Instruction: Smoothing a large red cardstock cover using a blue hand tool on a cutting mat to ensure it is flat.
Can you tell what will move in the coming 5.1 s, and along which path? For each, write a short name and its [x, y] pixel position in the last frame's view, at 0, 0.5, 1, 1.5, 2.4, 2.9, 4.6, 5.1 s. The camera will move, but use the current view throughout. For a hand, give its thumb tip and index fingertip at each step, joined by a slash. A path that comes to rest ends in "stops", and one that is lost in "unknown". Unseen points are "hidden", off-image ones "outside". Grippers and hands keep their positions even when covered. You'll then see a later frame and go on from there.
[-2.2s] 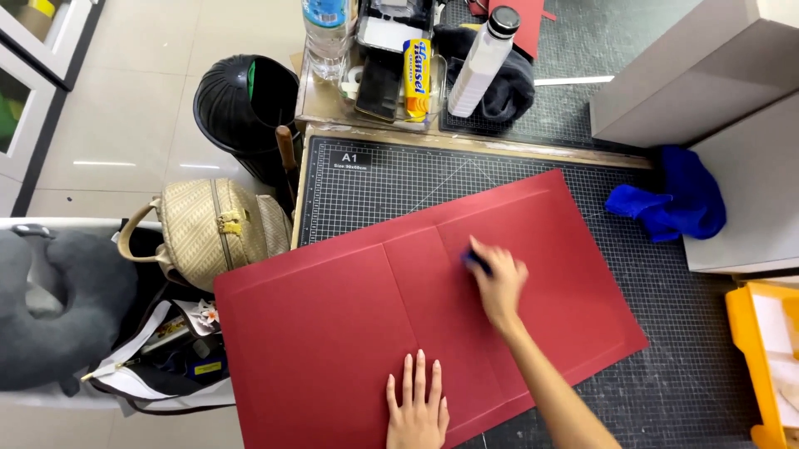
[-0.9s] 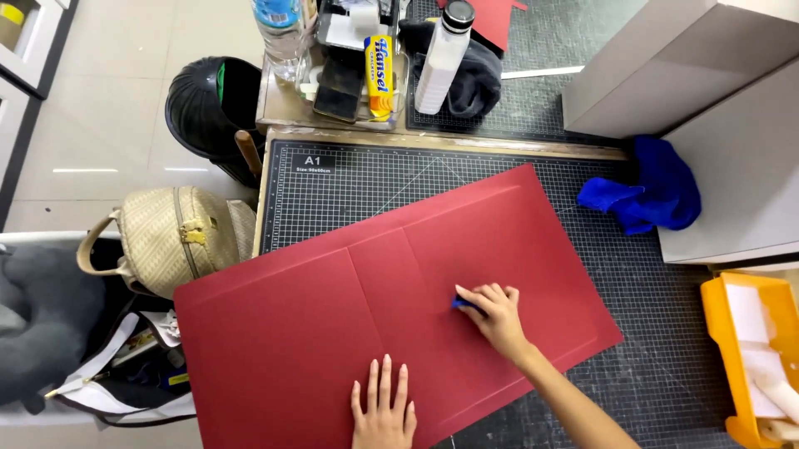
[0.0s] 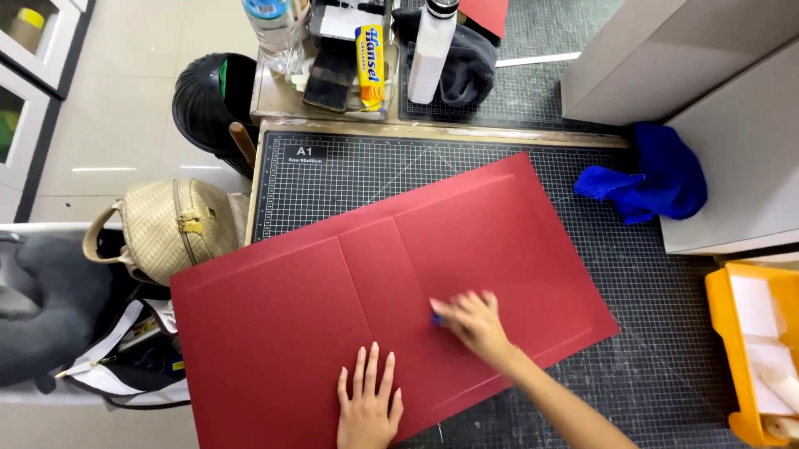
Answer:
small blue squeegee with black edge: [441, 321] [426, 290] [419, 268] [452, 372] [391, 283] [406, 423] [543, 211] [580, 259]
left hand: [399, 390]/[392, 354] [400, 392]/[393, 356] [397, 395]/[391, 359] [395, 398]/[388, 362] [397, 396]/[390, 359] [393, 395]/[368, 359] unknown
right hand: [449, 315]/[434, 303] [431, 287]/[420, 274] [419, 269]/[410, 251] [467, 363]/[443, 356] [400, 276]/[383, 262] [412, 420]/[400, 415] [532, 225]/[547, 209] [571, 272]/[592, 247]

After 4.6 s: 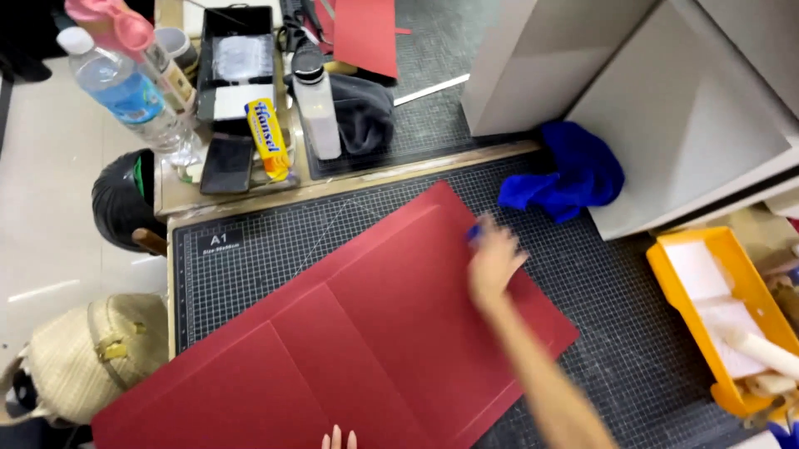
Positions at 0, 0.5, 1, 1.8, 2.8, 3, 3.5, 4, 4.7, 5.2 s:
small blue squeegee with black edge: [476, 233] [524, 271] [538, 330] [612, 334] [601, 323] [604, 327] [414, 270] [409, 262] [383, 306] [373, 340]
right hand: [470, 249]/[479, 230] [520, 285]/[530, 257] [545, 351]/[551, 318] [561, 346]/[555, 321] [591, 319]/[621, 317] [591, 321]/[615, 316] [421, 267]/[412, 254] [409, 259]/[405, 249] [385, 301]/[378, 300] [380, 328]/[371, 324]

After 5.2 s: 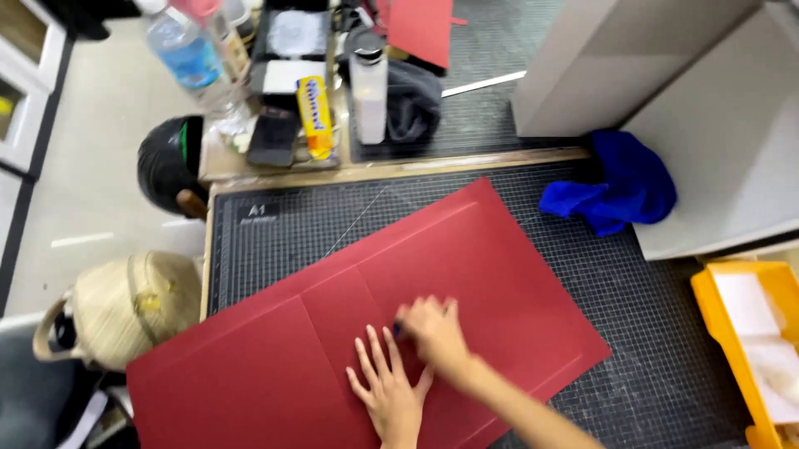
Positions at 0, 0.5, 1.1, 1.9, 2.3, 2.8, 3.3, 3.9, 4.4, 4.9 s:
small blue squeegee with black edge: [401, 329] [396, 232] [423, 380] [613, 337] [612, 335] [613, 338] [549, 345] [544, 333] [546, 338] [526, 339]
left hand: [431, 368]/[382, 332] [432, 367]/[381, 335] [398, 368]/[386, 341] [534, 365]/[534, 326] [474, 236]/[461, 209] [459, 274]/[445, 244] [519, 383]/[491, 332] stops
right hand: [408, 319]/[401, 313] [408, 250]/[407, 219] [445, 382]/[437, 348] [609, 335]/[631, 321] [609, 334]/[631, 322] [603, 343]/[621, 326] [551, 346]/[546, 329] [546, 332]/[537, 317] [548, 336]/[538, 321] [529, 341]/[519, 327]

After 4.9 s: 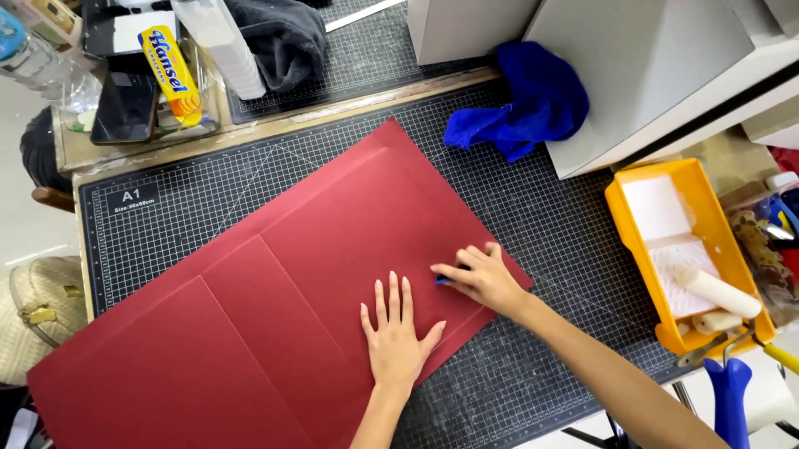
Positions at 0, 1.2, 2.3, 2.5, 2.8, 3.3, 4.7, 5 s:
large red cardstock cover: [290, 337] [290, 337] [326, 309] [322, 306] [292, 332] [229, 380] [302, 324] [302, 324]
small blue squeegee with black edge: [444, 279] [530, 298] [394, 320] [493, 279] [545, 318] [514, 363] [359, 352] [277, 338]
left hand: [443, 321]/[404, 279] [443, 297]/[408, 259] outside outside outside outside [251, 417]/[215, 391] [272, 409]/[230, 381]
right hand: [450, 280]/[435, 269] [519, 307]/[522, 281] [407, 318]/[406, 291] [489, 288]/[505, 267] [534, 315]/[562, 301] [503, 361]/[530, 341] [361, 360]/[357, 336] [283, 336]/[265, 324]

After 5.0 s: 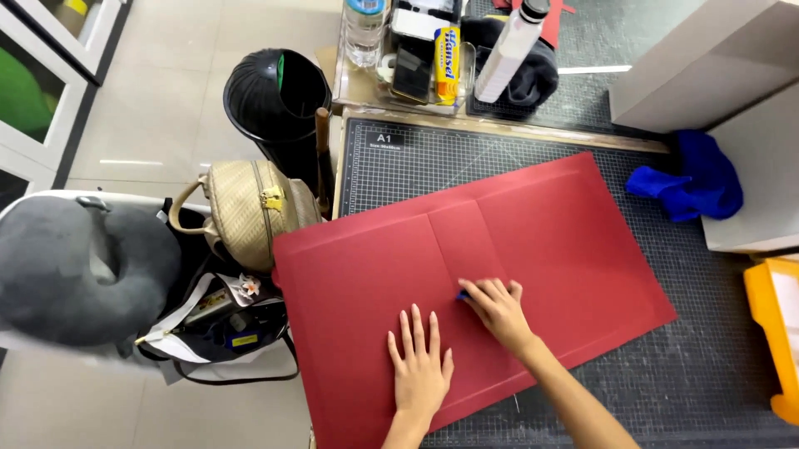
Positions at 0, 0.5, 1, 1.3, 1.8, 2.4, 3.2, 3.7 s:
small blue squeegee with black edge: [466, 294] [453, 260] [439, 210] [485, 343] [447, 235] [448, 237] [453, 251] [455, 272]
right hand: [469, 295]/[462, 279] [457, 263]/[451, 247] [439, 219]/[435, 201] [490, 345]/[478, 324] [447, 239]/[443, 226] [447, 241]/[442, 227] [450, 252]/[445, 241] [455, 277]/[448, 259]

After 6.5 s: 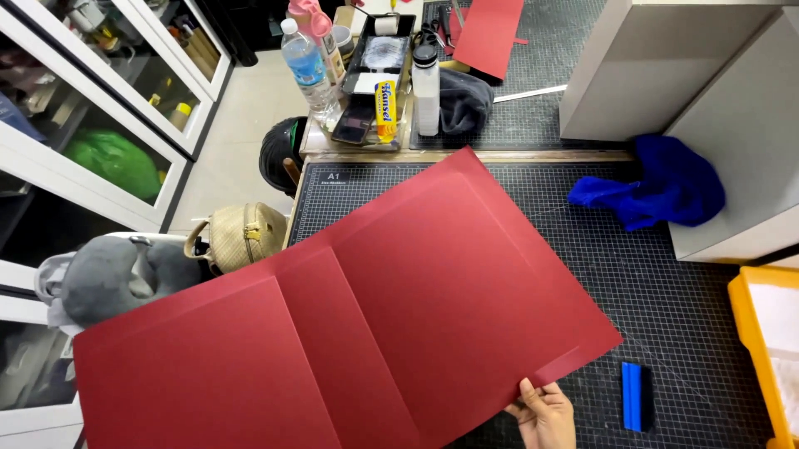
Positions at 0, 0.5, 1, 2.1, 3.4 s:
large red cardstock cover: [352, 355] [365, 342] [368, 322] stops
small blue squeegee with black edge: [635, 397] [635, 397] [637, 391] [519, 298] [483, 228]
right hand: [525, 382]/[522, 365] [537, 391]/[536, 374] [625, 381]/[671, 379] [522, 309]/[515, 295] [485, 236]/[480, 223]

